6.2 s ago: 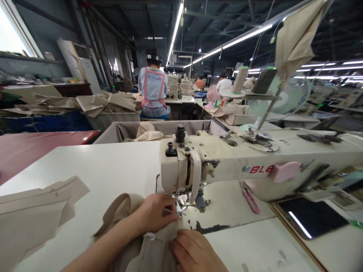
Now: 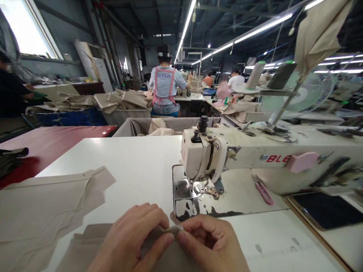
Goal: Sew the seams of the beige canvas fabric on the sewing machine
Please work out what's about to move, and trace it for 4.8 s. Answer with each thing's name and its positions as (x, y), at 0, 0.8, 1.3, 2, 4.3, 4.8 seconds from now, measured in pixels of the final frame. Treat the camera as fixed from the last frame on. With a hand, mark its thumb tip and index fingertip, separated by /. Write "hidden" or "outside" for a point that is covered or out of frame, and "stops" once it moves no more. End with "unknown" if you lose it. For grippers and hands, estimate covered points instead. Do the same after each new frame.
beige canvas piece: (136, 249) (148, 215) (158, 198) (150, 207) (170, 212) (164, 212)
left hand: (169, 234)/(163, 244) (186, 195)/(185, 197) unknown
right hand: (177, 233)/(176, 239) (199, 208)/(192, 209) (201, 194)/(193, 197) (202, 203)/(194, 200) (211, 230)/(196, 214) (198, 209)/(190, 206)

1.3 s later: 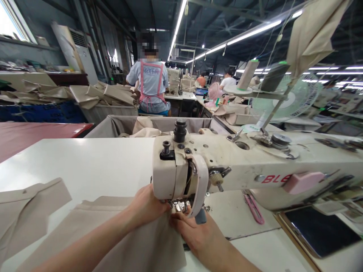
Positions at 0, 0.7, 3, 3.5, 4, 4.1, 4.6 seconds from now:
beige canvas piece: (116, 234) (106, 246) (136, 249) (126, 251) (126, 253) (126, 253) (129, 253)
right hand: (178, 224)/(170, 225) (180, 234)/(171, 228) outside/(173, 248) (172, 249)/(163, 241) (172, 239)/(167, 241) (172, 238)/(169, 244) (173, 238)/(171, 244)

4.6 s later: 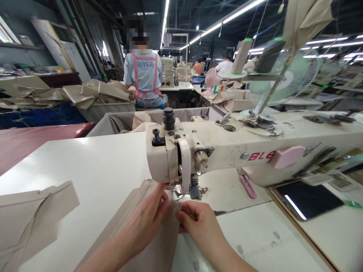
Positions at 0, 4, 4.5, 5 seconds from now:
beige canvas piece: (136, 228) (142, 187) (139, 170) (123, 215)
left hand: (169, 203)/(173, 210) (168, 209)/(173, 213) (158, 187)/(161, 192) (162, 235)/(172, 224)
right hand: (173, 214)/(172, 220) (184, 216)/(169, 210) (187, 225)/(170, 205) (170, 234)/(168, 222)

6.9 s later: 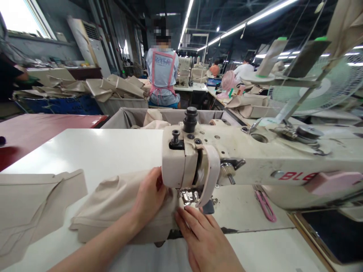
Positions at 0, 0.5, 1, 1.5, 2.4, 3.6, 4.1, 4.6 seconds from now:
beige canvas piece: (122, 208) (122, 209) (123, 207) (124, 201) (120, 198) (132, 189) (103, 207) (136, 206)
right hand: (191, 239)/(175, 218) (203, 257)/(181, 231) (197, 239)/(180, 224) (203, 240)/(180, 212) (201, 223)/(182, 203) unknown

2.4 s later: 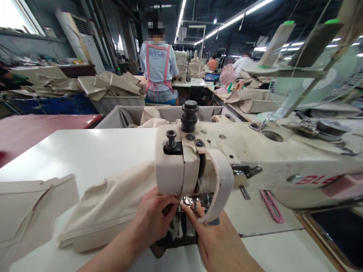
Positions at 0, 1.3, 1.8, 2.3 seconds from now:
beige canvas piece: (113, 206) (128, 193) (95, 216) (130, 217)
left hand: (173, 201)/(178, 209) (174, 200)/(173, 204) (153, 234)/(153, 224) (156, 253)/(165, 251)

